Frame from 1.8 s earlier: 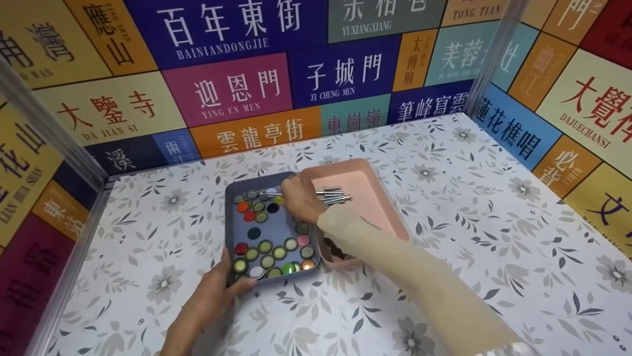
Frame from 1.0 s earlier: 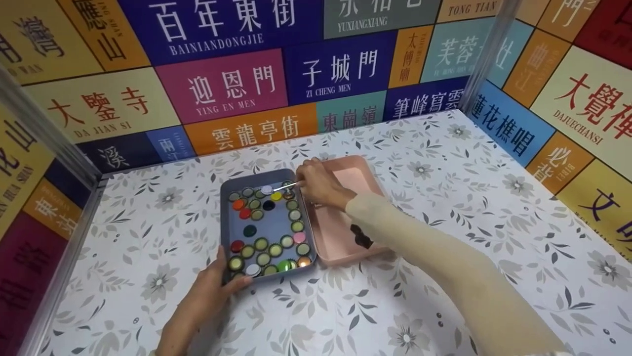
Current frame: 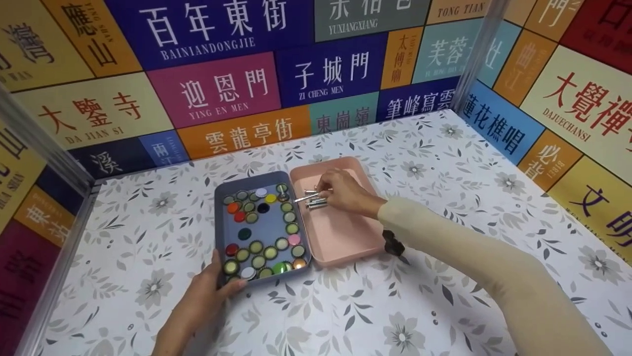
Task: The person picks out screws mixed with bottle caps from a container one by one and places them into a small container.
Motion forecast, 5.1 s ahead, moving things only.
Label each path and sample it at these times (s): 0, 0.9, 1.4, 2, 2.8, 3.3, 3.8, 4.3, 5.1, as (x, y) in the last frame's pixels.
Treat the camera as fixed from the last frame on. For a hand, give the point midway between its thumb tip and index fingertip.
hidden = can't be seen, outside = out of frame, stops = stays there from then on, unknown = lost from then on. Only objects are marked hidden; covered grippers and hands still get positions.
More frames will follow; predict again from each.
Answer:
long silver screw: (308, 197) (322, 206) (323, 210) (322, 210) (319, 209) hidden hidden hidden hidden
right hand: (327, 189) (339, 201) (340, 203) (340, 203) (334, 200) (315, 195) (302, 189) (290, 195) (289, 187)

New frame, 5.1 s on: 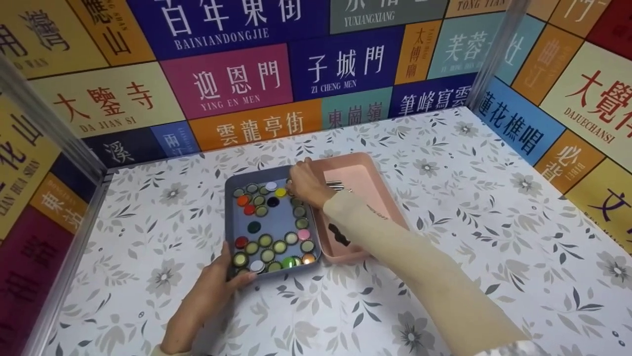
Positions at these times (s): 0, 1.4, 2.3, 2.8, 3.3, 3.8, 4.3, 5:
long silver screw: hidden hidden hidden hidden (291, 185) (299, 188) (319, 193) (329, 208)
right hand: (299, 181) (300, 183) (299, 183) (295, 177) (298, 180) (312, 186) (329, 192) (344, 205)

